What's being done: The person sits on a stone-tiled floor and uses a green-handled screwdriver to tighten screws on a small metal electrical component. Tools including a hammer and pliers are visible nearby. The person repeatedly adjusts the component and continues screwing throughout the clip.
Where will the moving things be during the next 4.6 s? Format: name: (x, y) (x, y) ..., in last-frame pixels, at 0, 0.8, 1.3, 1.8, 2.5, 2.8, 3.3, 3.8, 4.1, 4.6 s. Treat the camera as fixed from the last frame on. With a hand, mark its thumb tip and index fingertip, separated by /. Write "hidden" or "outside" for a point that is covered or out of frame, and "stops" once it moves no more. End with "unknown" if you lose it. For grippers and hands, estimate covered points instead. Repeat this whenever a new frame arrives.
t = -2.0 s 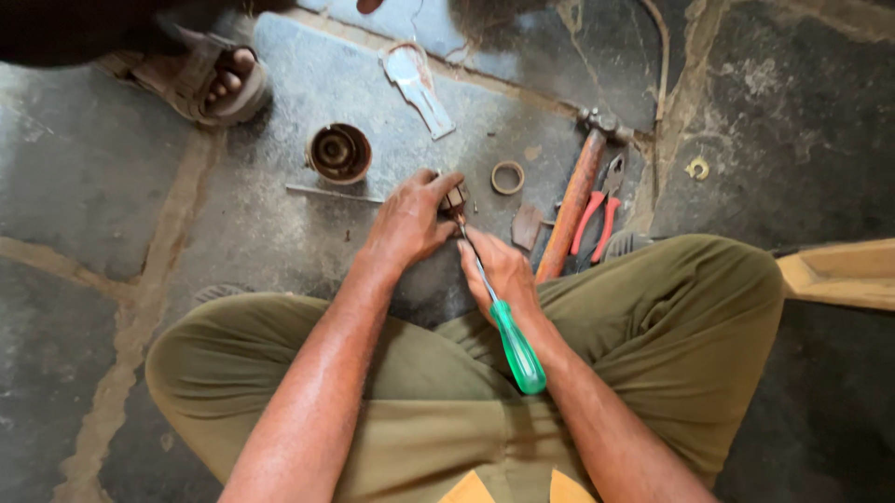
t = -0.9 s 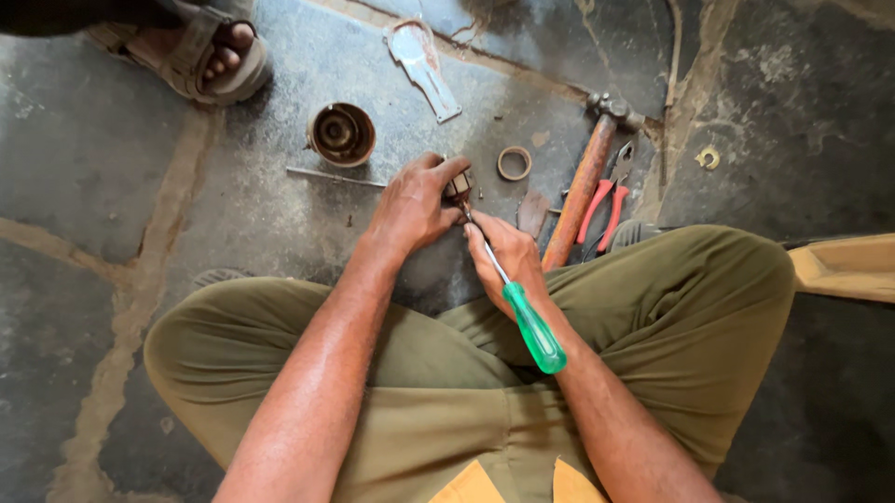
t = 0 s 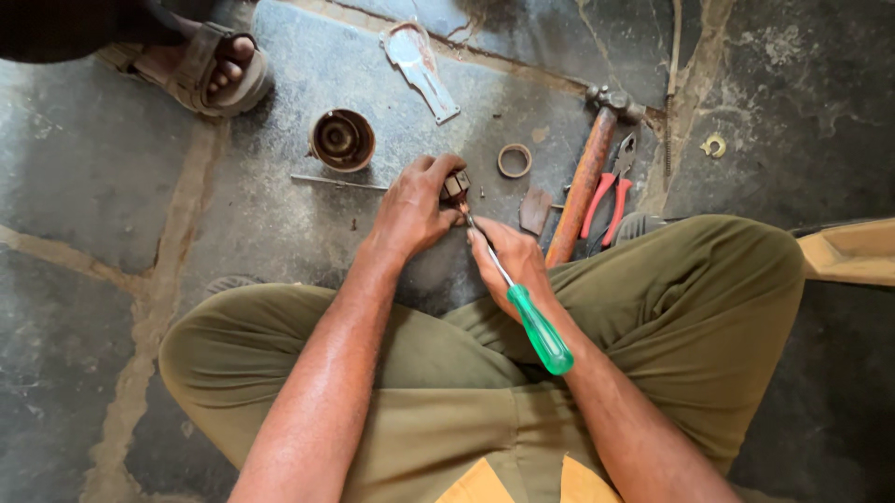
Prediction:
green-handled screwdriver: (519, 295) (515, 293) (504, 301) (499, 306) (491, 308) (489, 306) (494, 307) (492, 306) (500, 307) (511, 301)

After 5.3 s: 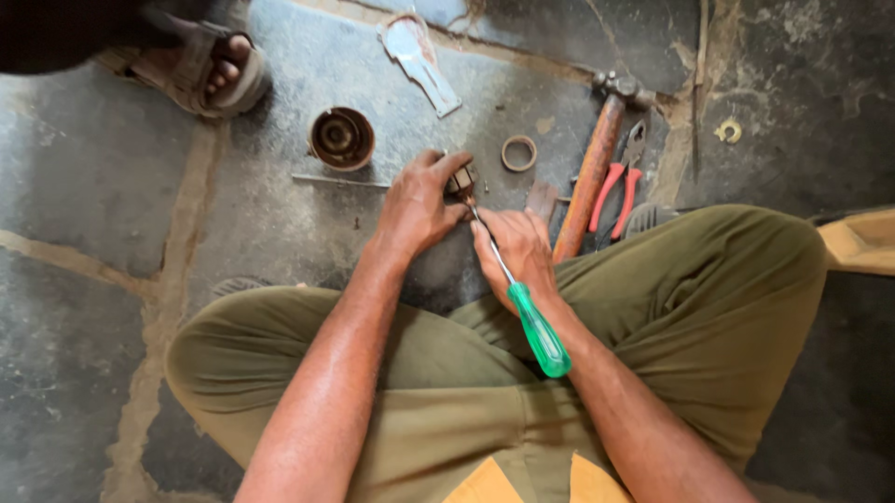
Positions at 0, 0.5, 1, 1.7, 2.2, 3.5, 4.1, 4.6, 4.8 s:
green-handled screwdriver: (519, 293) (518, 292) (518, 292) (525, 298) (524, 292) (517, 299) (509, 311) (523, 298) (522, 294)

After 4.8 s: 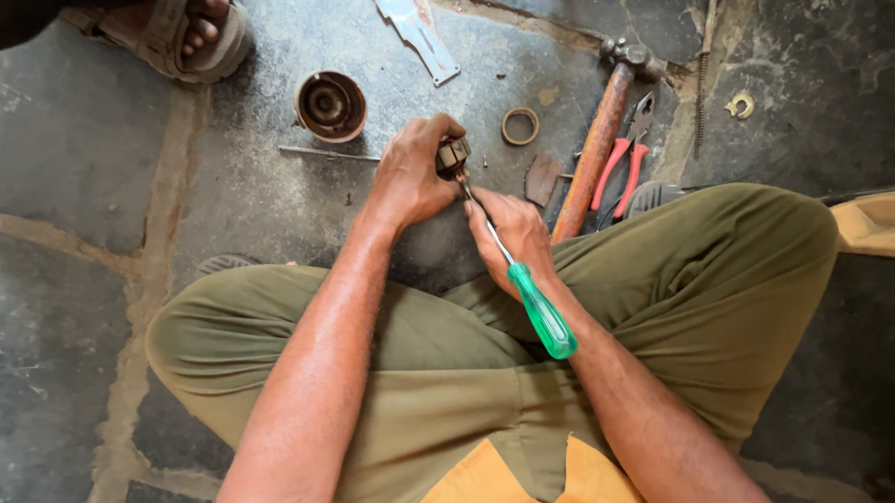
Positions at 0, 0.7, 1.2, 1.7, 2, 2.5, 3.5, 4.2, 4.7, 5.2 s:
green-handled screwdriver: (519, 274) (516, 271) (514, 270) (537, 265) (535, 271) (535, 273) (524, 273) stops
small metal motor rotor: (453, 154) (452, 153) (452, 152) (458, 147) (467, 145) (474, 143) (475, 154) stops
left hand: (463, 175)/(458, 131) (458, 171)/(455, 130) (456, 170)/(454, 130) (463, 180)/(461, 121) (471, 176)/(466, 120) (477, 172)/(474, 121) stops
right hand: (471, 209)/(472, 194) (470, 206)/(472, 193) (469, 206)/(472, 191) (493, 189)/(491, 171) (488, 199)/(489, 180) (489, 201)/(490, 182) (484, 206)/(488, 188) stops

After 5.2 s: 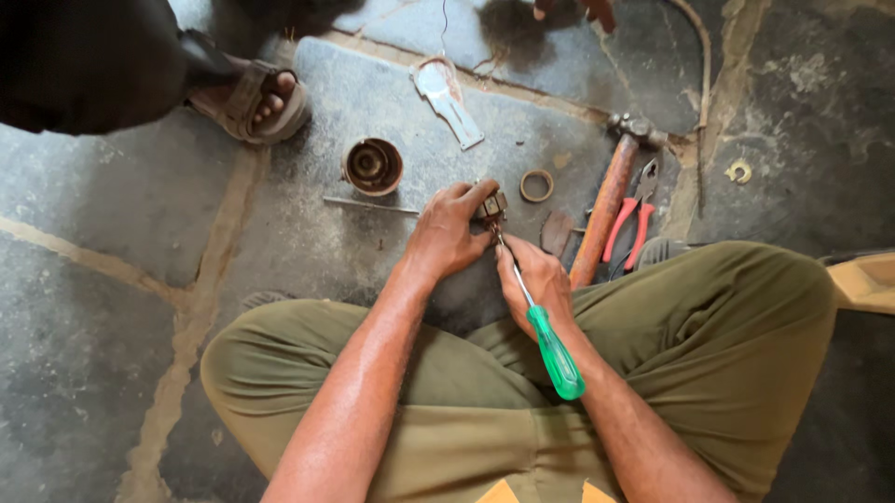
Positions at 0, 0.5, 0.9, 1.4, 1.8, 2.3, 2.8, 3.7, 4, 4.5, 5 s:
green-handled screwdriver: (538, 317) (538, 317) (542, 324) (562, 311) (547, 312) (544, 317) (539, 316) (536, 321) (533, 322) (529, 324) (522, 329)

